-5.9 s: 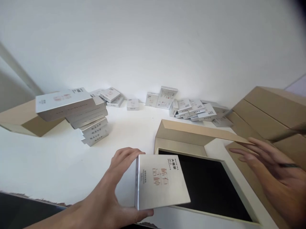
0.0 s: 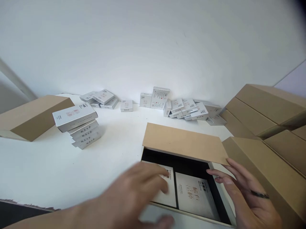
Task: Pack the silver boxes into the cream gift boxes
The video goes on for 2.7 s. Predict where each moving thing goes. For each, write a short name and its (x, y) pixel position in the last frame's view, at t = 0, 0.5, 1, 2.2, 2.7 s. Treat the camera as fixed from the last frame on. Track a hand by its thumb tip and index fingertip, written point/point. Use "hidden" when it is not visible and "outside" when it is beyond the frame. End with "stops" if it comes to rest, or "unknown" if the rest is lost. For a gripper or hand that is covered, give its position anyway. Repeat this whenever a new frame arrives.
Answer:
cream gift box with hinged lid: (186, 175) (185, 173) (184, 171) (175, 173) (175, 173)
silver box with red lettering: (162, 184) (162, 183) (162, 183) (164, 196) (159, 195)
silver box with red lettering: (75, 116) (95, 145) (121, 180) (190, 199) (190, 202)

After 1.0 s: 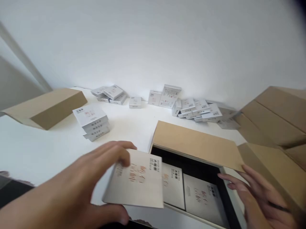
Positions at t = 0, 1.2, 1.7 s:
cream gift box with hinged lid: (196, 175) (187, 176) (187, 176)
silver box with red lettering: (171, 184) (172, 197) (168, 196)
silver box with red lettering: (136, 177) (204, 205) (203, 208)
left hand: (121, 200)/(121, 164) (174, 227)/(180, 182) (159, 146)/(156, 137)
right hand: (240, 184)/(245, 168) outside/(190, 201) outside/(192, 212)

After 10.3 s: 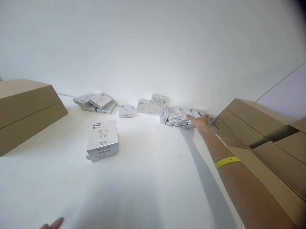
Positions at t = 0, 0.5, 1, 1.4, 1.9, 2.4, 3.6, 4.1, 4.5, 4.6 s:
silver box with red lettering: (192, 121) (182, 141) (176, 154) (176, 175) (167, 192) (168, 197) hidden outside outside outside
silver box with red lettering: (196, 115) (197, 136) (184, 147) (185, 165) (181, 182) (174, 183) hidden (151, 208) stops
silver box with red lettering: hidden (192, 122) (192, 122) (192, 122) (192, 122) (192, 122) (202, 145) (164, 187) (155, 190) (154, 190)
right hand: (193, 114)/(198, 115) (190, 145)/(203, 131) (182, 162)/(193, 146) (186, 186)/(192, 161) (186, 198)/(182, 178) (183, 198)/(176, 177) (204, 139)/(211, 133) (180, 190)/(173, 165) (187, 158)/(184, 144) (181, 134)/(187, 129)

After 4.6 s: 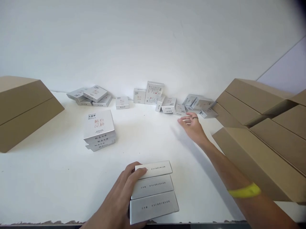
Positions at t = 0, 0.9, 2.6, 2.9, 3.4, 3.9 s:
silver box with red lettering: (154, 207) (157, 201) (159, 204) (160, 198) (147, 124) (135, 117)
silver box with red lettering: (152, 186) (154, 184) (159, 184) (159, 180) (148, 133) (135, 127)
silver box with red lettering: (153, 169) (151, 169) (157, 170) (157, 166) (147, 139) (134, 134)
silver box with red lettering: (169, 102) (170, 104) (156, 157) (155, 154) (147, 145) (134, 140)
left hand: (142, 212)/(143, 168) (148, 203)/(141, 171) outside/(147, 159) (145, 224)/(147, 157) (140, 130)/(134, 130) (85, 156)/(70, 134)
right hand: (179, 118)/(185, 114) (170, 106)/(172, 108) (160, 216)/(167, 155) (160, 215)/(166, 152) (149, 118)/(145, 123) (144, 105)/(144, 108)

